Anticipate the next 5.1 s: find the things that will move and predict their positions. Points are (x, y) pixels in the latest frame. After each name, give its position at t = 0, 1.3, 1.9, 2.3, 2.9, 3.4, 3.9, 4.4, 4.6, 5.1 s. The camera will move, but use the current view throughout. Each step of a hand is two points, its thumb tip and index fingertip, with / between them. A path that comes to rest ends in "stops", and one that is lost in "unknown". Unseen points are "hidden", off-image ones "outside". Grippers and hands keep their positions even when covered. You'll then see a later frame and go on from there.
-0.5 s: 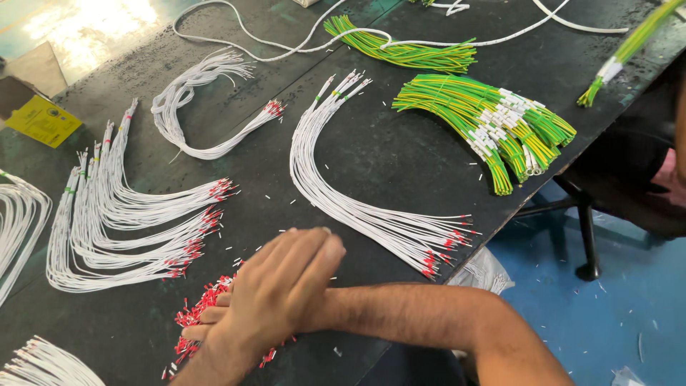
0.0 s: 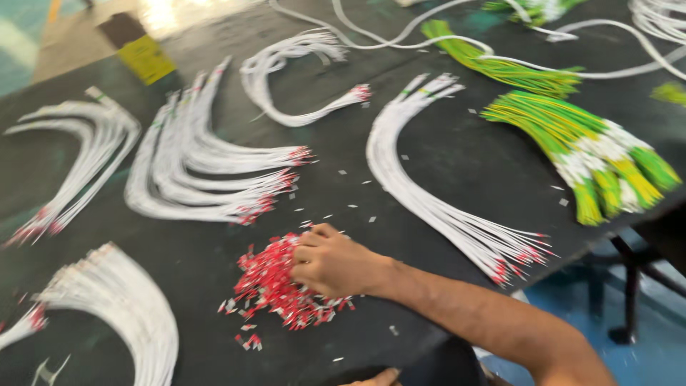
small red wire ferrule: hidden (617, 266) (575, 250) (560, 246) (553, 248) (549, 242) (550, 239) (550, 239) hidden hidden
left hand: outside/(410, 380) (482, 319)/(488, 303) (515, 230)/(518, 215) (520, 232)/(509, 215) (515, 233)/(503, 214) (514, 235)/(500, 215) (514, 236)/(499, 217) (514, 235)/(500, 215) (505, 237)/(495, 212) (355, 299)/(348, 284)
right hand: (301, 286)/(298, 280) (610, 271)/(615, 259) (580, 260)/(582, 250) (566, 255)/(568, 249) (561, 257)/(559, 249) (555, 252)/(556, 246) (569, 257)/(570, 244) (575, 262)/(584, 246) (547, 285)/(560, 276) (373, 342)/(367, 338)

